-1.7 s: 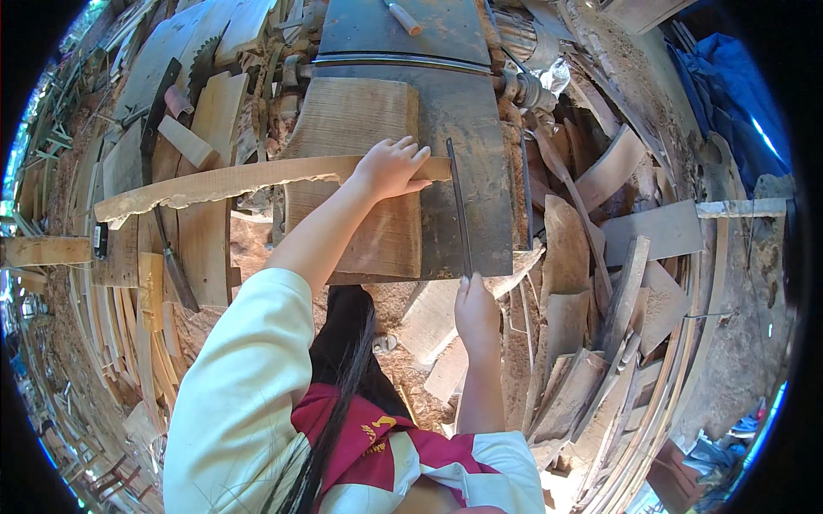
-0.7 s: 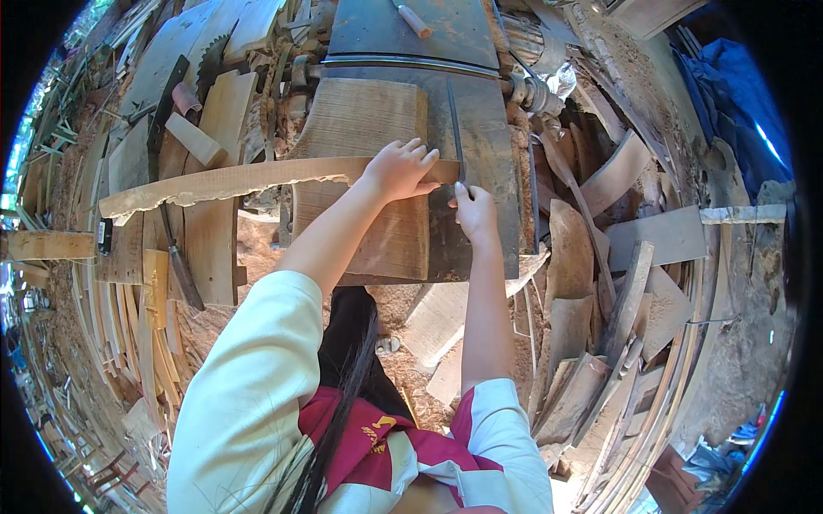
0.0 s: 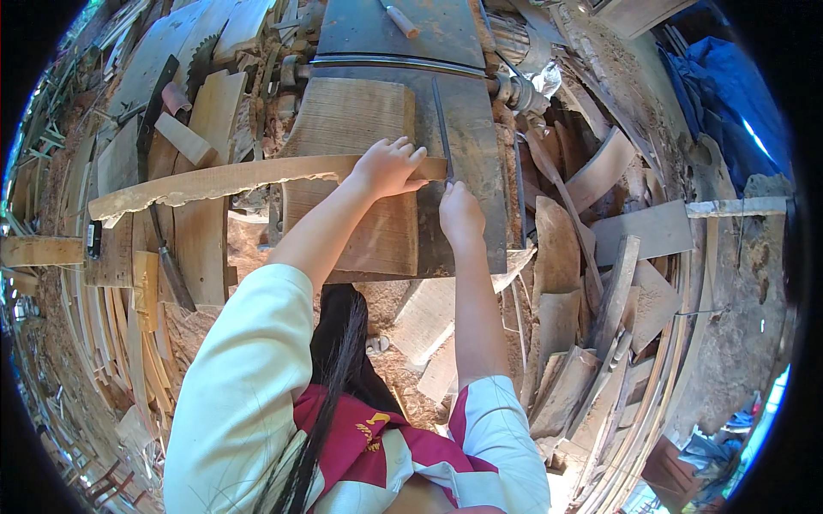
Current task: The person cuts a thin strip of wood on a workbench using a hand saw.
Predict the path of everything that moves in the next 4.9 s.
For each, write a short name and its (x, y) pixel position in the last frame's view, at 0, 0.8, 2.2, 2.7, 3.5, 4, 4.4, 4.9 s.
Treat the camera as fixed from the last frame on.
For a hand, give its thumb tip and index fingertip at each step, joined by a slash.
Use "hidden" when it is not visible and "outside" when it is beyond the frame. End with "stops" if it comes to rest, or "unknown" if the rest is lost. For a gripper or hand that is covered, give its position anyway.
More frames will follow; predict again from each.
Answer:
thin dark hand saw blade: (444, 135) (444, 141) (446, 153) (456, 217) (443, 144) (451, 220) (445, 143) (445, 177)
right hand: (450, 185)/(454, 195) (451, 199)/(453, 209) (448, 214)/(451, 221) (459, 289)/(461, 297) (450, 203)/(451, 213) (453, 289)/(456, 296) (449, 199)/(453, 207) (445, 246)/(449, 253)

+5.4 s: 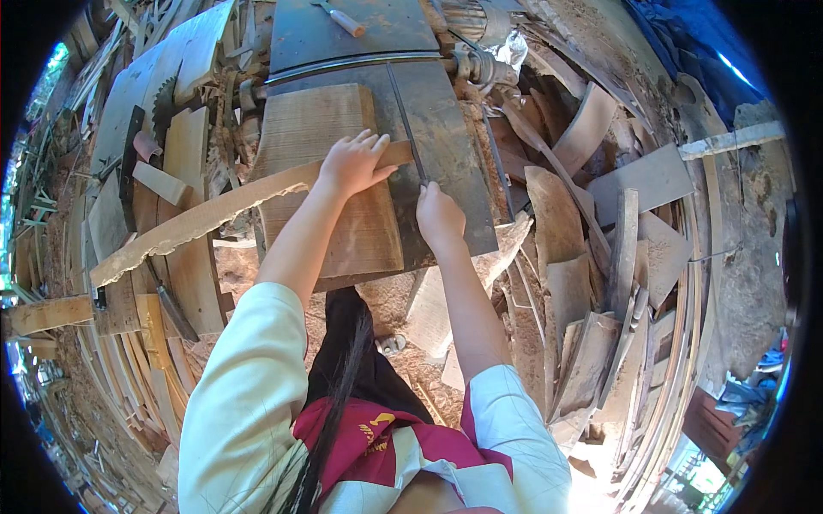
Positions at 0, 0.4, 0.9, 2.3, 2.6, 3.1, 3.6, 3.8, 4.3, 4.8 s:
thin dark hand saw blade: (408, 126) (432, 200) (404, 115) (436, 197) (431, 186) (406, 116) (440, 204) (440, 204) (421, 163) (408, 120)
right hand: (424, 190)/(430, 196) (453, 278)/(458, 281) (423, 175)/(427, 183) (455, 275)/(461, 280) (451, 261)/(457, 265) (424, 179)/(430, 187) (461, 283)/(467, 288) (461, 283)/(467, 288) (437, 238)/(443, 243) (426, 184)/(432, 193)

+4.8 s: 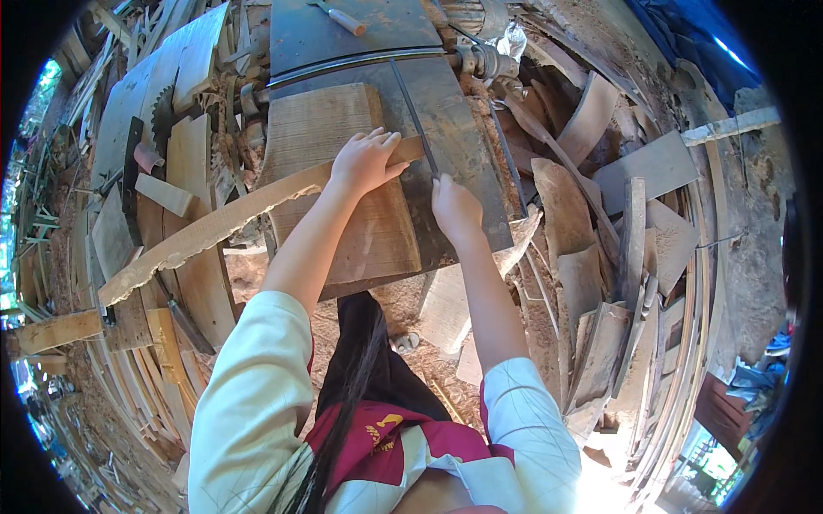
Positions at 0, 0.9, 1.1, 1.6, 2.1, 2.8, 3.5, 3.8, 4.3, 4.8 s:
long thin wood strip with a rough edge: (256, 202) (256, 203) (257, 201) (256, 202) (254, 204) (252, 203) (249, 206) (248, 210) (247, 214) (259, 236)
thin dark hand saw blade: (415, 118) (425, 147) (410, 105) (441, 188) (427, 157) (443, 188) (447, 197) (442, 181) (439, 172) (468, 170)
left hand: (404, 162)/(396, 134) (399, 162)/(390, 135) (406, 162)/(396, 136) (405, 162)/(393, 137) (402, 163)/(392, 136) (406, 163)/(386, 142) (407, 165)/(389, 140) (407, 167)/(391, 143) (410, 177)/(395, 158) (416, 192)/(406, 176)
right hand: (437, 183)/(443, 191) (446, 215)/(451, 222) (433, 166)/(438, 173) (465, 265)/(471, 269) (447, 229)/(453, 234) (465, 263)/(471, 267) (471, 273)/(474, 276) (459, 249)/(465, 254) (459, 241)/(462, 247) (475, 239)/(478, 247)

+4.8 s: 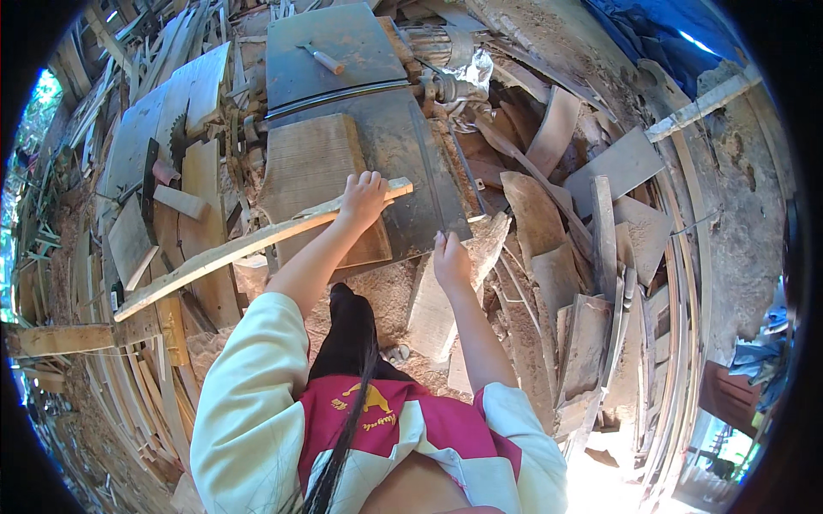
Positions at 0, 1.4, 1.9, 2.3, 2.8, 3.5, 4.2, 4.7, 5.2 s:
thin dark hand saw blade: (428, 177) (398, 164) (409, 199) (411, 202) (400, 164) (418, 220) (408, 191) (398, 164) (420, 230)
right hand: (439, 234)/(443, 242) (412, 218)/(418, 226) (422, 260)/(428, 266) (417, 266)/(423, 273) (413, 216)/(418, 226) (429, 283)/(433, 290) (419, 253)/(425, 259) (417, 219)/(423, 228) (435, 290)/(439, 296)

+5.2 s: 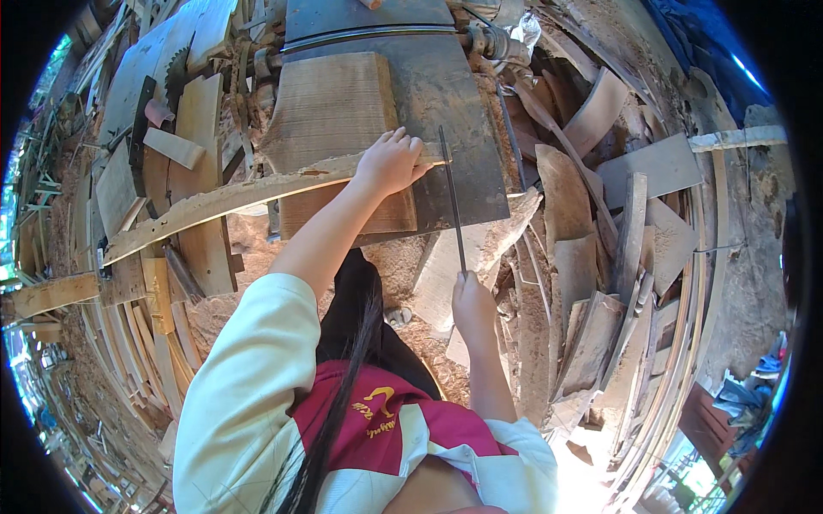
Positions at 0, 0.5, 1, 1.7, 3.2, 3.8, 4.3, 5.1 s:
thin dark hand saw blade: (453, 198) (440, 111) (451, 185) (450, 192) (442, 130) (442, 131) (449, 193) (447, 172)
right hand: (461, 270)/(463, 276) (448, 168)/(449, 178) (457, 256)/(460, 264) (457, 265)/(462, 270) (449, 197)/(452, 205) (448, 196)/(452, 204) (456, 265)/(459, 272) (454, 242)/(457, 249)

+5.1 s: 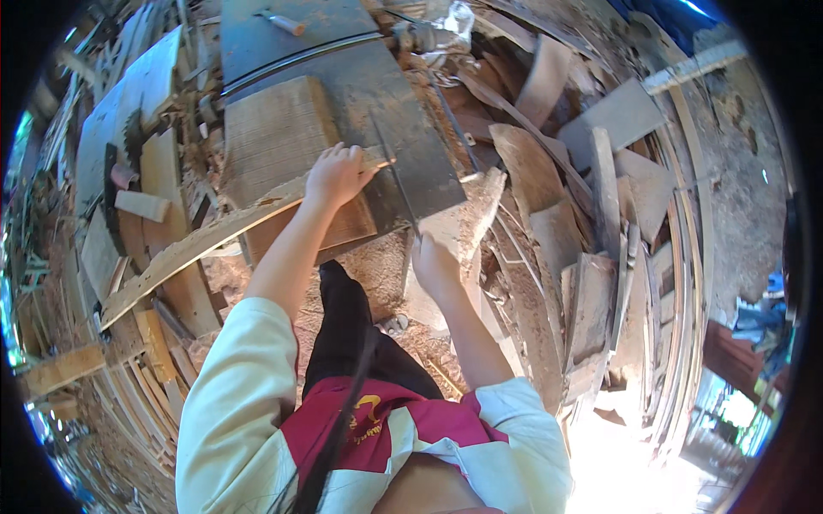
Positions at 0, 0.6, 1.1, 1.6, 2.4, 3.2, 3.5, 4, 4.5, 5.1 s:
thin dark hand saw blade: (395, 172) (372, 116) (406, 206) (372, 123) (379, 137) (393, 166) (380, 132) (403, 185) (387, 147) (382, 128)
right hand: (416, 238)/(422, 244) (388, 167)/(393, 176) (426, 277)/(431, 281) (394, 181)/(400, 188) (399, 197)/(406, 205) (417, 234)/(423, 240) (402, 193)/(408, 200) (426, 253)/(432, 260) (408, 211)/(414, 217) (400, 189)/(409, 198)

